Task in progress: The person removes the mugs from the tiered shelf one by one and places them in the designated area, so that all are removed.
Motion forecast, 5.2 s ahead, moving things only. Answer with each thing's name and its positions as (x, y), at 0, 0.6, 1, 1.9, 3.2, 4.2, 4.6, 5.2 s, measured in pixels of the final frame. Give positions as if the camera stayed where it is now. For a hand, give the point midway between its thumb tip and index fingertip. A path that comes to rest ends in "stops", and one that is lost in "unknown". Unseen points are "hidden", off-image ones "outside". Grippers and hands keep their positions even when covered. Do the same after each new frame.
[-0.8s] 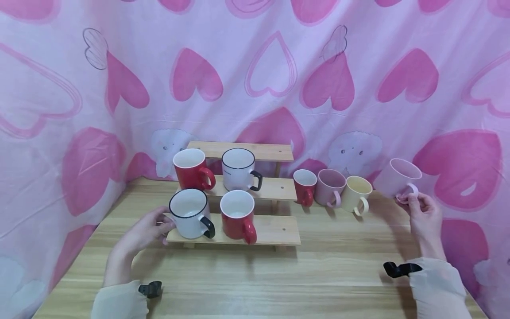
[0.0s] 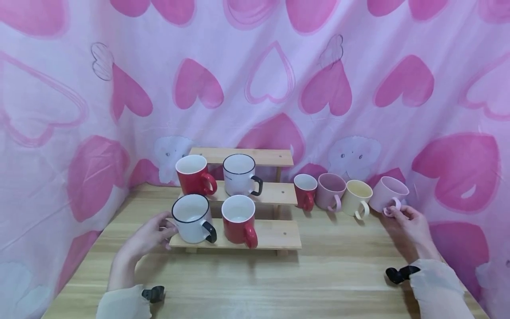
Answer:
right hand: (394, 212) (388, 219) (388, 219) (404, 209) (280, 184) (254, 187) stops

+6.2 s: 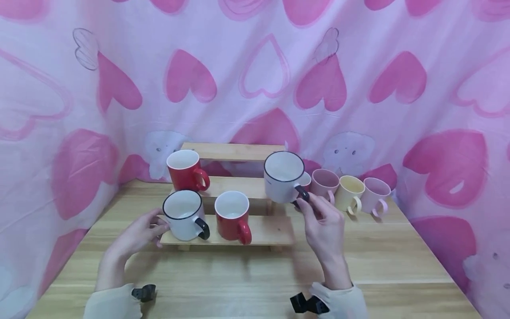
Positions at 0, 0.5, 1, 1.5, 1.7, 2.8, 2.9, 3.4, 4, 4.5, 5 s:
white mug with black handle: (284, 176) (314, 189) (330, 200) (319, 210) (316, 210) (314, 214) (313, 215) (317, 212) stops
right hand: (301, 199) (326, 213) (335, 225) (323, 231) (321, 232) (310, 241) (310, 241) (309, 239) (325, 218) (264, 184) (215, 175)

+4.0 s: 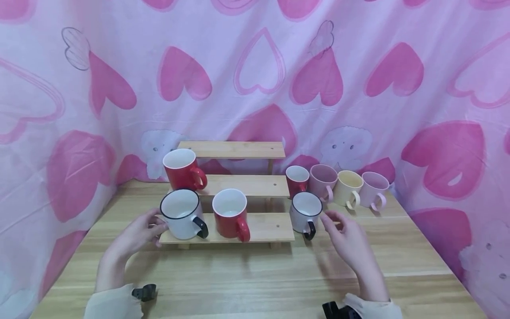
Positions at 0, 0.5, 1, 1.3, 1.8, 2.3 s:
right hand: (323, 214) (261, 181) (212, 174) (201, 172) (194, 180) (195, 175)

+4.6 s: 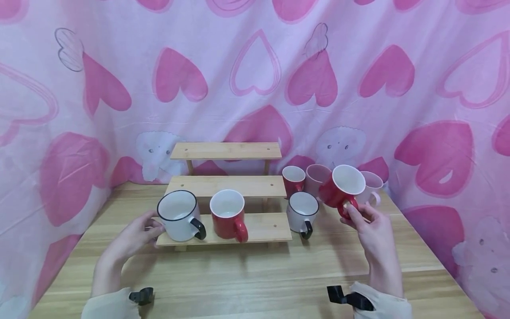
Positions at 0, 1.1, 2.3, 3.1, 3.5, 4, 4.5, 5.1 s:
red mug with white interior: (343, 187) (340, 215) (332, 216) stops
right hand: (349, 207) (342, 233) (337, 234) (342, 230) (355, 216) (326, 199) (257, 215) (238, 226)

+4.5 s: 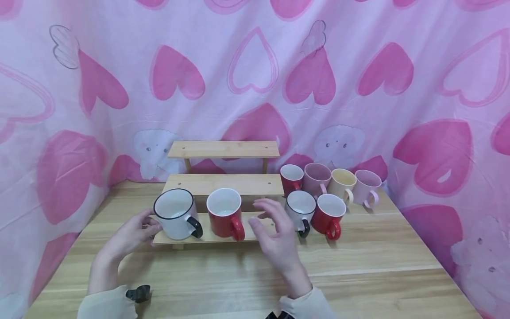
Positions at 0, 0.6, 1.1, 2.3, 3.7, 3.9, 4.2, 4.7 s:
red mug with white interior: (225, 213) (225, 213) (224, 213) (229, 211) (333, 177) (346, 178) (362, 184) (372, 197)
right hand: (253, 214) (235, 225) (232, 228) (241, 224) (354, 197) (366, 197) (381, 201) (392, 214)

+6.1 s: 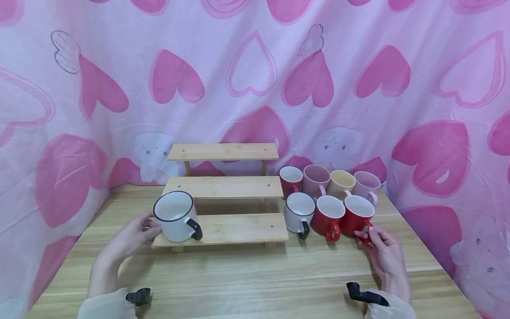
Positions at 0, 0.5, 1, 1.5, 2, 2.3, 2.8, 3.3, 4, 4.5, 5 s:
white mug with black handle: (175, 216) (175, 216) (175, 216) (175, 216) (175, 216) (175, 216) (175, 216) (175, 216) (176, 216) (179, 217) (224, 198)
right hand: (371, 229) (369, 232) (369, 230) (382, 215) (310, 210) (272, 218) (220, 230) (191, 232) (190, 232) (198, 229) (246, 212)

